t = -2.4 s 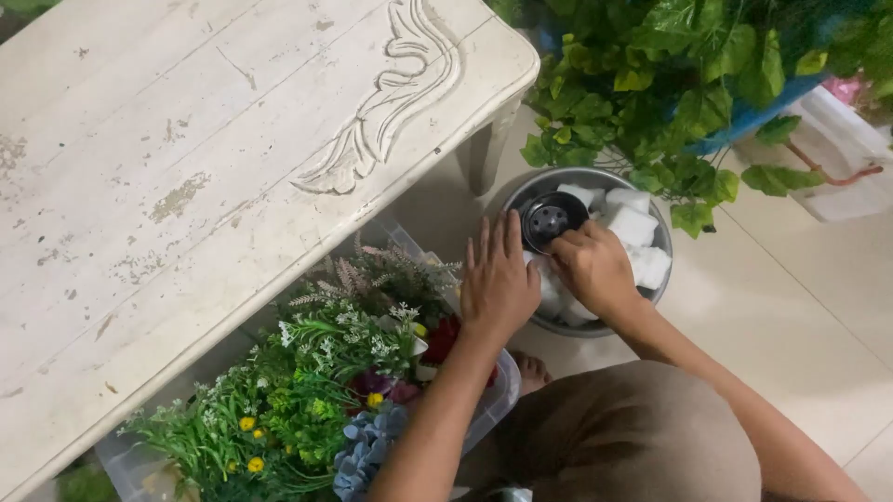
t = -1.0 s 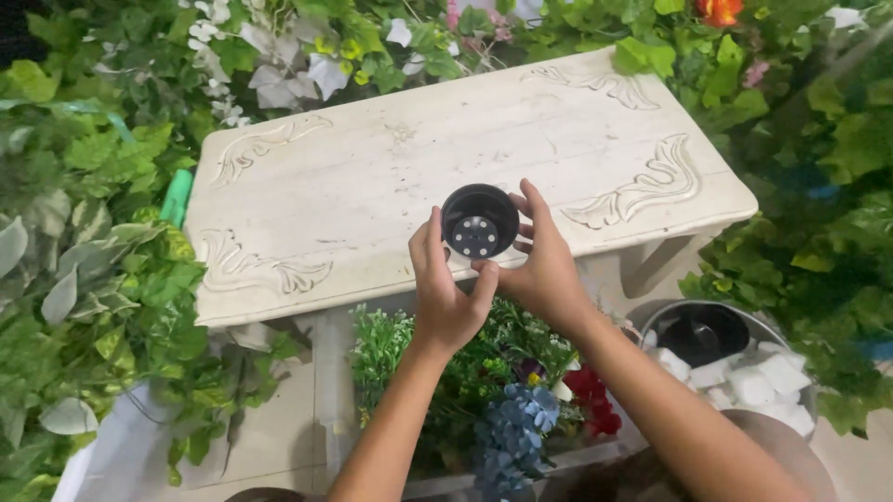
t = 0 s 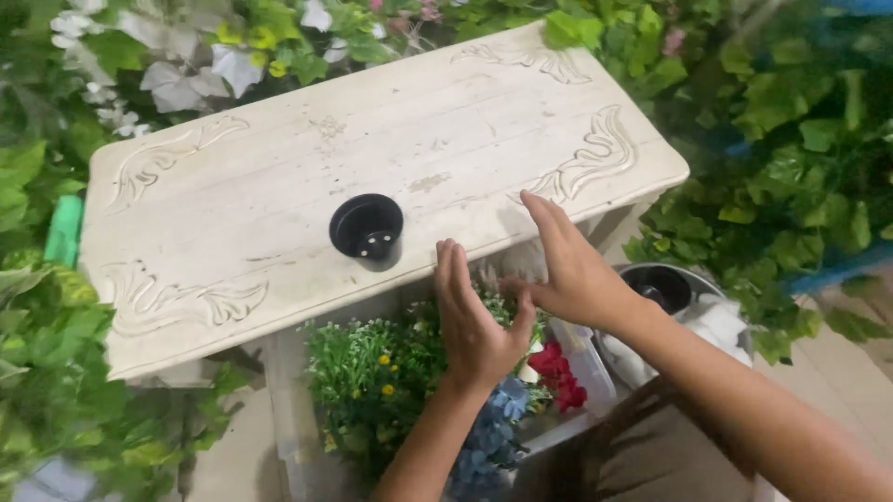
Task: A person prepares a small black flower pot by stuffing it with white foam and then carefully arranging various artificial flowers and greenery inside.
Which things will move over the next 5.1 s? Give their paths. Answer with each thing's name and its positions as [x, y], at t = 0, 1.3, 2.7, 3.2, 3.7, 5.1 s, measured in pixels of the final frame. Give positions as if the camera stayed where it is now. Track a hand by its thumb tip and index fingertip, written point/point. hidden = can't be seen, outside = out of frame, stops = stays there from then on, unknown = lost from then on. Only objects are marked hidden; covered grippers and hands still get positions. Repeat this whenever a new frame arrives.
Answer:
small black flower pot: [367, 230] [367, 230] [367, 230] [367, 230] [367, 230] [413, 237]
thick white foam block: hidden [679, 337] [683, 302] [625, 257] [473, 273] [477, 274]
left hand: [529, 292]/[458, 245] [665, 343]/[662, 325] [702, 311]/[672, 295] [649, 265]/[612, 238] [508, 273]/[466, 253] [423, 275]/[409, 273]
right hand: [511, 286]/[525, 187] [669, 356]/[683, 311] [697, 333]/[700, 320] [639, 285]/[642, 230] [467, 306]/[483, 231] [455, 307]/[486, 229]

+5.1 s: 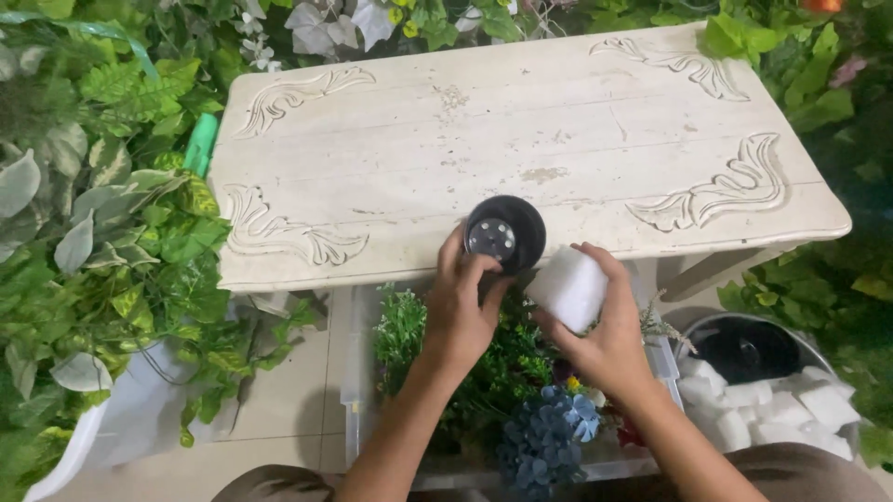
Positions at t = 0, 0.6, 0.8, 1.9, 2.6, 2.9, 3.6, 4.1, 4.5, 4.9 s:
small black flower pot: [504, 234] [512, 300] [516, 314] [535, 313] [517, 319] [516, 323] [523, 331] [523, 331] [515, 336] [521, 339]
thick white foam block: [568, 289] [583, 303] [580, 303] [546, 316] [518, 319] [515, 321] [521, 330] [518, 326] [512, 334] [519, 335]
left hand: [510, 277]/[497, 271] [531, 348]/[479, 280] [542, 359]/[473, 291] [549, 396]/[504, 280] [520, 330]/[498, 277] [517, 330]/[500, 282] [520, 332]/[512, 287] [521, 327]/[507, 283] [517, 330]/[509, 299] [512, 335]/[515, 301]
right hand: [536, 317]/[588, 244] [567, 330]/[586, 263] [569, 326]/[581, 265] [523, 361]/[566, 283] [544, 319]/[551, 290] [543, 326]/[540, 291] [531, 338]/[531, 295] [533, 330]/[530, 295] [527, 338]/[524, 304] [521, 338]/[523, 302]

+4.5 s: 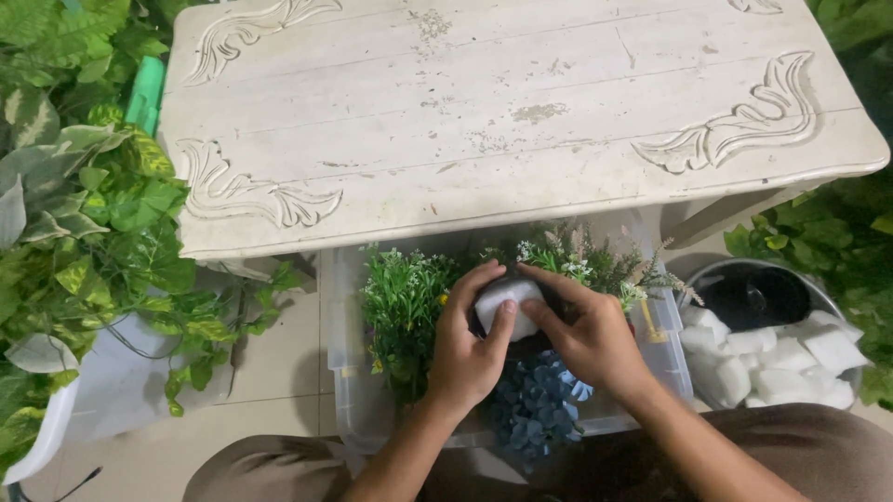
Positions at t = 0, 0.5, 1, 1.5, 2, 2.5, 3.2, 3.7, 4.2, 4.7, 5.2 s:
small black flower pot: [512, 307] [519, 310] [519, 309] [520, 312] [515, 318] [509, 297] [513, 310] [507, 306] [518, 312] [530, 298] [519, 304]
thick white foam block: [508, 307] [516, 309] [511, 305] [511, 309] [508, 314] [500, 294] [516, 309] [505, 307] [515, 312] [527, 292] [516, 302]
left hand: [513, 303]/[505, 268] [508, 309]/[512, 270] [511, 315]/[508, 268] [510, 307]/[509, 270] [505, 305]/[509, 276] [499, 295]/[486, 260] [511, 291]/[496, 268] [492, 281]/[485, 265] [493, 293]/[495, 271] [522, 307]/[487, 251] [511, 304]/[488, 263]
right hand: [525, 311]/[522, 273] [518, 312]/[520, 271] [524, 322]/[522, 272] [516, 312]/[513, 271] [517, 309]/[519, 284] [528, 313]/[540, 251] [515, 336]/[515, 284] [495, 346]/[505, 284] [517, 337]/[518, 283] [540, 317]/[549, 264] [533, 323]/[525, 282]

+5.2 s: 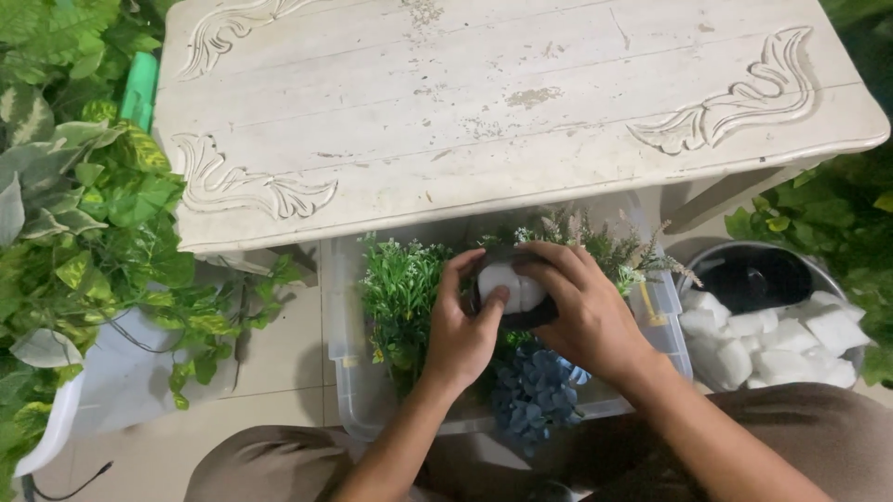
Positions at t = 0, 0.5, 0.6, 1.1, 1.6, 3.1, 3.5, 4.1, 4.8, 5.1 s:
small black flower pot: [513, 287] [509, 279] [509, 279] [528, 265] [529, 178] [520, 137] stops
thick white foam block: [511, 286] [506, 276] [507, 276] [521, 258] [526, 181] [521, 140] stops
left hand: [506, 288]/[483, 249] [502, 279]/[474, 240] [504, 280]/[477, 240] [515, 272]/[466, 222] [529, 241]/[488, 193] [653, 313]/[611, 233] [708, 309]/[683, 244] [767, 306]/[765, 244] [725, 300]/[734, 257] [708, 301]/[713, 284]
right hand: [528, 307]/[519, 266] [526, 305]/[523, 251] [530, 305]/[520, 253] [532, 301]/[554, 221] [528, 227]/[578, 158] [639, 299]/[704, 225] [695, 291]/[751, 246] [754, 303]/[774, 290] [724, 329]/[735, 315] [708, 348]/[720, 321]

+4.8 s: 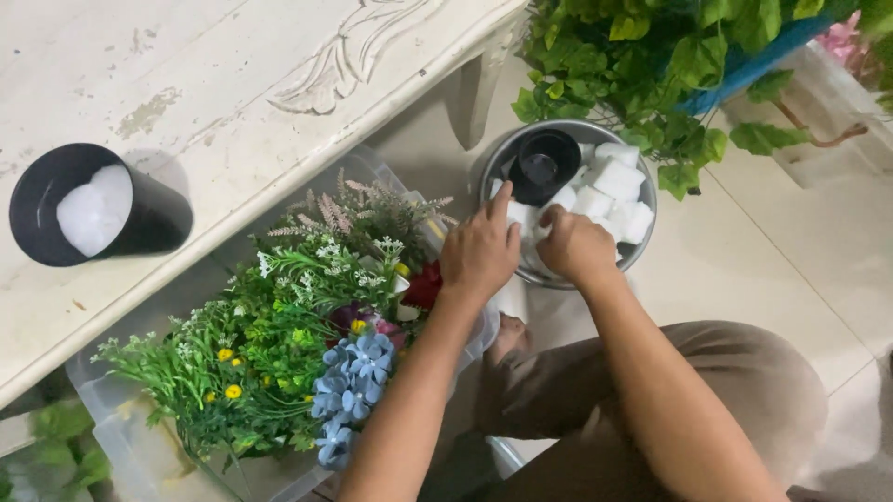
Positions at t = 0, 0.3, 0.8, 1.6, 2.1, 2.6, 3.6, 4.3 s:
small black flower pot: [95, 205] [95, 205] [95, 205] [95, 205] [95, 211] [112, 328] [170, 333] [162, 349]
thick white foam block: [95, 209] [95, 209] [95, 209] [95, 209] [90, 221] [109, 334] [156, 340] [163, 358]
thin white foam piece: hidden [529, 248] [454, 217] [163, 263] [196, 257] [147, 416] [164, 331] [138, 342]
left hand: [513, 230]/[506, 183] [508, 233]/[509, 212] [453, 213]/[450, 180] [139, 276]/[126, 242] [110, 273]/[61, 243] [51, 340]/[68, 301] [144, 326]/[108, 289] [114, 348]/[116, 301]
right hand: [542, 247]/[549, 228] [539, 269]/[543, 237] [466, 237]/[471, 188] [173, 269]/[154, 196] [196, 274]/[169, 231] [162, 422]/[108, 392] [185, 341]/[172, 315] [190, 335]/[130, 341]

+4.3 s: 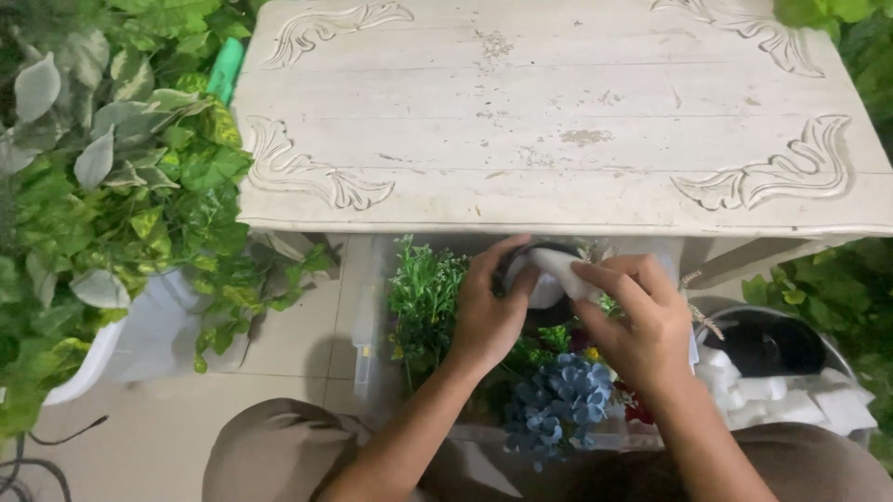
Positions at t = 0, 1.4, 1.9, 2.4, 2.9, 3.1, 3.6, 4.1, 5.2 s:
small black flower pot: [539, 280] [475, 296] [472, 285] [468, 293] [481, 295] [484, 296] [482, 291] [444, 280] [423, 282]
thick white foam block: [537, 286] [474, 299] [473, 291] [466, 297] [479, 303] [483, 303] [485, 301] [441, 284] [421, 287]
thin white foam piece: [562, 269] [503, 282] [490, 270] [484, 279] [493, 283] [496, 285] [492, 278] [455, 263] [432, 264]
clear plastic bin of artificial flowers: [523, 346] [523, 346] [523, 346] [523, 346] [523, 346] [523, 346] [523, 346] [523, 346] [488, 345]
left hand: [535, 263]/[527, 235] [466, 273]/[460, 246] [471, 266]/[466, 239] [461, 274]/[456, 247] [475, 278]/[471, 249] [473, 281]/[471, 252] [471, 274]/[474, 251] [432, 262]/[432, 240] [406, 271]/[411, 247]
right hand: [586, 284]/[576, 267] [525, 297]/[508, 271] [507, 288]/[494, 262] [502, 291]/[487, 266] [508, 297]/[497, 278] [504, 296]/[497, 278] [501, 287]/[498, 270] [486, 348]/[488, 332] [419, 467]/[385, 447]

